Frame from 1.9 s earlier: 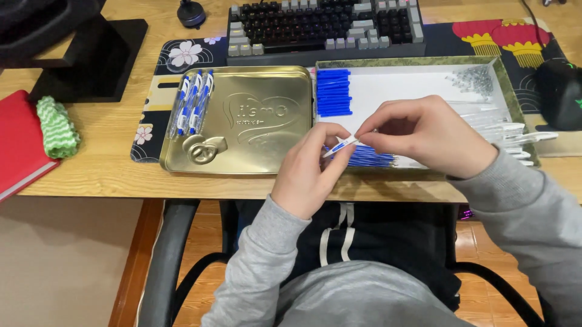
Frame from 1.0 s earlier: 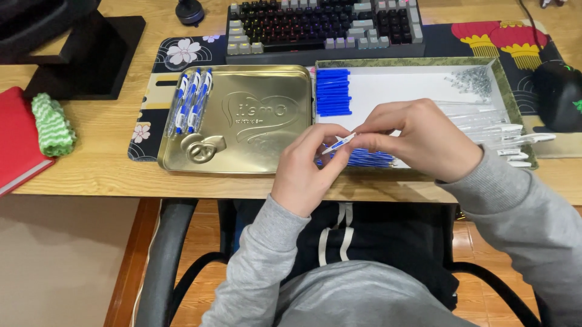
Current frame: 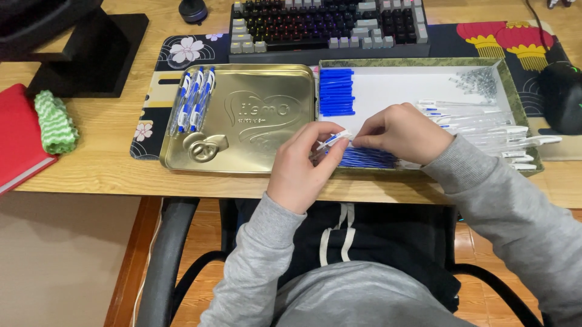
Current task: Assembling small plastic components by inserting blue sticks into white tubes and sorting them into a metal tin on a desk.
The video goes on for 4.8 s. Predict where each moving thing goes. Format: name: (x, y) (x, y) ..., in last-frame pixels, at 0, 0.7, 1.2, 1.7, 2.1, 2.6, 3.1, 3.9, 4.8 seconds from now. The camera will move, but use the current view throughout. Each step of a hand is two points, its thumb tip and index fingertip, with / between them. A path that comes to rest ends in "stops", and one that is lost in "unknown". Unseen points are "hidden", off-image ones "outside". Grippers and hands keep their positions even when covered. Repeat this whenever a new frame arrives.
clear pen barrel with white clip: (328, 143) (326, 140) (333, 147) (327, 143) (322, 141) (322, 144) (326, 145) (311, 140) (320, 145)
thin blue ink refill: (358, 145) (376, 110) (392, 107) (393, 107) hidden hidden hidden hidden hidden
short blue pen plunger: hidden hidden hidden hidden hidden (336, 117) (332, 122) (332, 118) (342, 132)
left hand: (344, 140)/(342, 131) (339, 138)/(337, 132) (354, 145)/(355, 143) (344, 137)/(345, 138) (343, 137)/(335, 116) (343, 140)/(339, 127) (345, 143)/(346, 132) (329, 129)/(332, 123) (337, 136)/(337, 130)
right hand: (357, 143)/(357, 141) (374, 109)/(382, 43) (417, 83)/(416, 77) (426, 84)/(431, 82) (354, 102)/(347, 93) (346, 132)/(340, 106) (342, 122)/(346, 119) (350, 126)/(327, 112) (349, 131)/(341, 128)

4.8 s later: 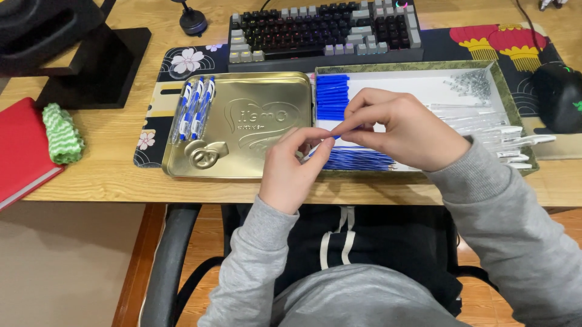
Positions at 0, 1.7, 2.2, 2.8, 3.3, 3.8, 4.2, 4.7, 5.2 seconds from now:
clear pen barrel with white clip: (314, 150) (289, 146) (294, 168) (286, 168) (281, 171) (284, 176) (289, 180) (285, 177) (283, 177)
short blue pen plunger: (335, 137) (287, 114) (280, 122) (273, 132) (267, 137) (261, 143) (259, 144) stops
black computer mouse: (557, 96) (554, 97) (553, 90) (544, 93) (541, 92) (543, 92) (543, 93) (553, 82) (552, 79)
left hand: (330, 141)/(330, 135) (287, 123)/(294, 101) (290, 124)/(292, 124) (286, 123)/(283, 119) (258, 127)/(265, 128) (259, 132)/(271, 130) (266, 143)/(269, 121) (262, 137)/(264, 126) (255, 133)/(260, 127)
right hand: (341, 135)/(333, 133) (561, 70)/(578, 60) (540, 95)/(557, 69) (533, 98)/(547, 74) (534, 99)/(549, 72) (536, 96)/(551, 72) (535, 98)/(551, 74) (545, 87)/(560, 63) (543, 83)/(560, 61)

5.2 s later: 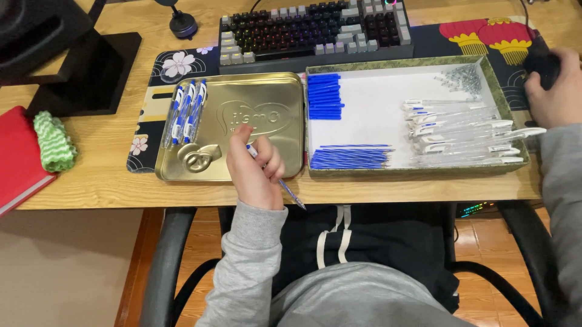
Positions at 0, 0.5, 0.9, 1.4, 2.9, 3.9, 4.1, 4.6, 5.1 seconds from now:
clear pen barrel with white clip: (276, 176) (297, 159) (290, 176) (300, 182) (228, 127) (230, 123) (227, 121) (221, 123) (224, 127)
short blue pen plunger: (248, 146) (265, 126) hidden hidden (242, 109) (239, 106) (234, 105) (226, 102) (232, 110)
left hand: (246, 133)/(251, 127) (276, 121)/(286, 115) (275, 127)/(283, 150) (278, 121)/(290, 152) (222, 131)/(228, 119) (228, 127)/(230, 119) (223, 127)/(228, 125) (226, 123)/(224, 119) (223, 130)/(224, 123)

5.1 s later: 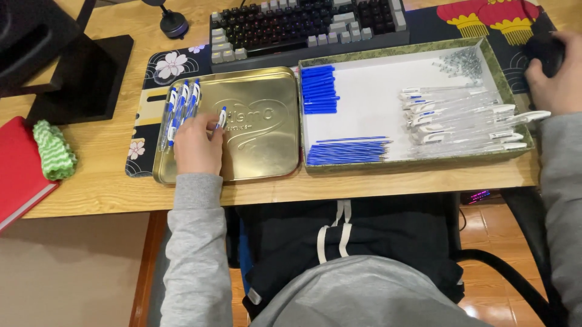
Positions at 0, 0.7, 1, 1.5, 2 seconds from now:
clear pen barrel with white clip: (218, 127) (220, 117) (214, 123) (202, 118) (198, 116)
short blue pen plunger: (225, 109) (191, 130) hidden hidden hidden
left hand: (218, 129)/(218, 123) (212, 117)/(206, 115) (212, 132)/(207, 130) (199, 128)/(198, 128) (201, 127)/(194, 121)

